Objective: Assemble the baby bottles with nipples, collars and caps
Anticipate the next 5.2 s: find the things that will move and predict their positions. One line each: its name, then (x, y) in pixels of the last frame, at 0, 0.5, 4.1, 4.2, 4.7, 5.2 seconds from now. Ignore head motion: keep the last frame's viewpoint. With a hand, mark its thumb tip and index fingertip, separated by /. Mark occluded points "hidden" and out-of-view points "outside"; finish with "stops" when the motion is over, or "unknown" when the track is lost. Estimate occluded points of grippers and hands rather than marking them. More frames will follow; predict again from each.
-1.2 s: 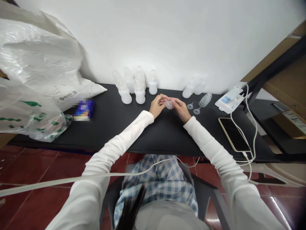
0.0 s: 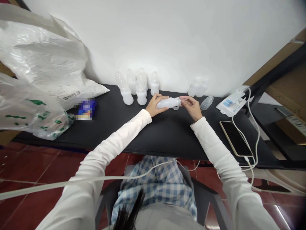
clear collar with nipple: (177, 102) (174, 105) (173, 105) stops
left hand: (169, 109)/(168, 98) (163, 99)/(159, 105) (163, 105)/(162, 101) (163, 104)/(162, 101) (159, 98)/(160, 100) (158, 98)/(159, 101)
right hand: (182, 100)/(180, 98) (176, 104)/(176, 102) (157, 149)/(126, 176) (157, 149)/(126, 176) (208, 99)/(218, 92) (199, 96)/(198, 93)

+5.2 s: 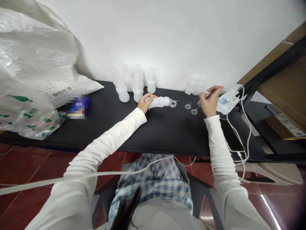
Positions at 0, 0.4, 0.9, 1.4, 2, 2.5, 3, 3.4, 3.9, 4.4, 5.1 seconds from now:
frosted baby bottle: (156, 102) (156, 103) (153, 108) (160, 108) (156, 94) (154, 84) (151, 86) stops
clear collar with nipple: (168, 102) (168, 103) (165, 109) (171, 111) (160, 88) (154, 78) (150, 76) stops
clear collar ring: (166, 99) (166, 99) (166, 99) (166, 99) (166, 99) (164, 102) (162, 105) (163, 105) (164, 101) (166, 102) (168, 105)
clear silicone nipple: (188, 106) (188, 106) (188, 106) (188, 106) (188, 106) (188, 106) (187, 104) (187, 102) (186, 99) (169, 103) (169, 106)
clear dome bottle cap: (207, 95) (177, 102) (170, 110) (174, 112) (161, 85) (154, 75) (149, 73) stops
left hand: (155, 95)/(156, 99) (156, 95)/(157, 99) (155, 98)/(153, 104) (160, 104)/(159, 106) (159, 101)/(154, 92) (158, 90)/(155, 86) (157, 97)/(156, 93) (166, 109)/(166, 103) (161, 96)/(161, 100) (165, 97)/(163, 102) (171, 104)/(168, 103)
right hand: (196, 93)/(194, 91) (179, 103)/(176, 97) (167, 114)/(167, 107) (172, 104)/(174, 112) (173, 99)/(170, 100) (166, 106)/(163, 102) (183, 103)/(182, 104) (184, 105)/(184, 106) (188, 100)/(183, 98) (170, 103)/(170, 102) (168, 104)/(170, 105)

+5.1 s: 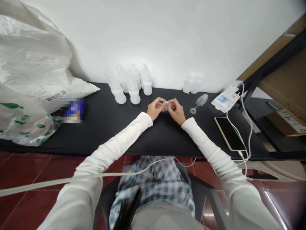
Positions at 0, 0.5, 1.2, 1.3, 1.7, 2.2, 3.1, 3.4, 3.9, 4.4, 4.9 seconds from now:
frosted baby bottle: (187, 86) (187, 86) (187, 86) (187, 86) (187, 86) (187, 85) (162, 99) (162, 100) (163, 98) (160, 97) (158, 103)
clear collar ring: (166, 105) (166, 105) (166, 104) (166, 105) (167, 104) (159, 99) (153, 89) (158, 90) (169, 85) (173, 91) (170, 99)
clear silicone nipple: (166, 106) (166, 106) (166, 105) (166, 105) (166, 105) (159, 96) (152, 86) (157, 87) (169, 82) (175, 89) (173, 98)
left hand: (168, 104)/(166, 104) (168, 104)/(165, 103) (166, 106)/(163, 104) (166, 106)/(163, 103) (168, 105)/(164, 104) (159, 98)/(154, 98) (152, 92)/(147, 90) (156, 94)/(153, 90) (168, 104)/(157, 90) (165, 103)/(160, 93) (155, 96)/(160, 104)
right hand: (166, 104)/(168, 105) (166, 103)/(168, 103) (165, 105)/(164, 101) (165, 105)/(164, 101) (166, 104)/(165, 101) (184, 79)/(189, 73) (164, 94)/(162, 92) (162, 88)/(160, 86) (165, 79)/(165, 80) (175, 87)/(172, 85) (173, 100)/(174, 95)

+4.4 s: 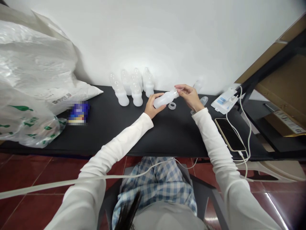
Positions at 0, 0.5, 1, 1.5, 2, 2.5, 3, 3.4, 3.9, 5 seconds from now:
frosted baby bottle: (163, 100) (160, 105) (163, 105) (165, 106) (164, 106) (166, 108) (165, 107) (167, 110) (159, 102) (161, 104)
clear collar ring: (175, 94) (172, 102) (175, 103) (178, 105) (174, 107) (176, 108) (175, 108) (177, 111) (171, 102) (173, 105)
clear silicone nipple: (177, 92) (175, 100) (178, 102) (180, 105) hidden hidden hidden hidden (175, 101) (176, 105)
clear dome bottle cap: (204, 100) (204, 100) (204, 100) (204, 100) (204, 100) (204, 100) (204, 100) (204, 100) (203, 99) (178, 105)
left hand: (167, 105)/(162, 96) (157, 98)/(162, 106) (166, 105)/(161, 101) (169, 110)/(165, 102) (164, 102)/(161, 103) (168, 109)/(165, 103) (167, 105)/(163, 103) (169, 112)/(167, 105) (161, 99)/(157, 97) (160, 96)/(158, 102)
right hand: (177, 90)/(174, 88) (175, 102)/(175, 97) (178, 98)/(177, 101) (184, 95)/(174, 105) (175, 101)/(171, 104) (177, 99)/(170, 105) (176, 100)/(172, 106) (176, 102)/(176, 109) (199, 95)/(199, 91) (179, 100)/(179, 101)

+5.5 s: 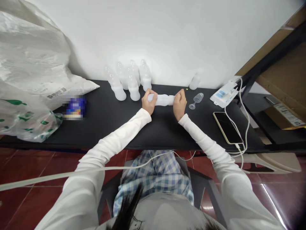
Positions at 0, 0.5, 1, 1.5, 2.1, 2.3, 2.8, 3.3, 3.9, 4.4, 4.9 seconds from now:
frosted baby bottle: (159, 100) (163, 98) (160, 83) stops
clear collar ring: (171, 100) (176, 97) (161, 76) (158, 74) stops
clear collar ring: (170, 99) (170, 99) (170, 99) (170, 99) (170, 97) (166, 94) stops
clear silicone nipple: (176, 97) (179, 96) (161, 72) (159, 69) stops
clear silicone nipple: (192, 106) (193, 106) (194, 107) (192, 106) (182, 99) (171, 95) (169, 95) (167, 96) stops
clear dome bottle cap: (175, 100) (178, 96) (161, 73) (159, 69) stops
left hand: (157, 93)/(157, 96) (166, 104)/(163, 94) (163, 89)/(157, 87) (159, 92)/(155, 86) (171, 98)/(169, 96) (165, 92)/(163, 93) (164, 91)/(162, 95) (168, 93)/(163, 94) (169, 96)/(164, 97) (167, 99)/(163, 96) (167, 100)/(164, 96)
right hand: (178, 93)/(171, 94) (182, 86)/(177, 93) (190, 105)/(190, 107) (192, 109)/(192, 107) (179, 102)/(179, 99) (173, 92)/(171, 92) (167, 95)/(168, 95) (166, 94)/(172, 90) (166, 96)/(168, 97) (166, 95)/(167, 95) (164, 97)/(168, 96)

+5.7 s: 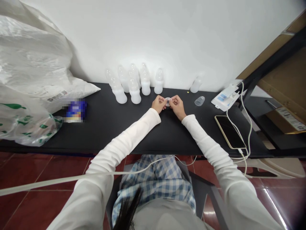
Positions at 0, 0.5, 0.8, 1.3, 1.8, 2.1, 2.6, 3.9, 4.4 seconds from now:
frosted baby bottle: (196, 84) (196, 84) (196, 84) (196, 85) (170, 100) (169, 102) (171, 99) (159, 100) (162, 102)
clear collar ring: (168, 101) (168, 100) (167, 101) (165, 99) (161, 91) (167, 94) (183, 89) (170, 100) (174, 104)
clear silicone nipple: (168, 102) (168, 102) (167, 99) (164, 96) (161, 88) (167, 90) (182, 86) (174, 100) (177, 104)
left hand: (169, 100)/(164, 101) (169, 103)/(164, 100) (169, 101)/(162, 99) (164, 103)/(160, 98) (160, 95)/(155, 91) (165, 97)/(163, 92) (175, 106)/(166, 90) (152, 90)/(154, 97) (160, 97)/(159, 97)
right hand: (167, 99)/(171, 101) (166, 101)/(170, 100) (172, 95)/(173, 93) (195, 84)/(198, 76) (168, 98)/(169, 89) (170, 97)/(169, 89) (180, 91)/(184, 83) (170, 107)/(172, 98) (176, 95)/(175, 110)

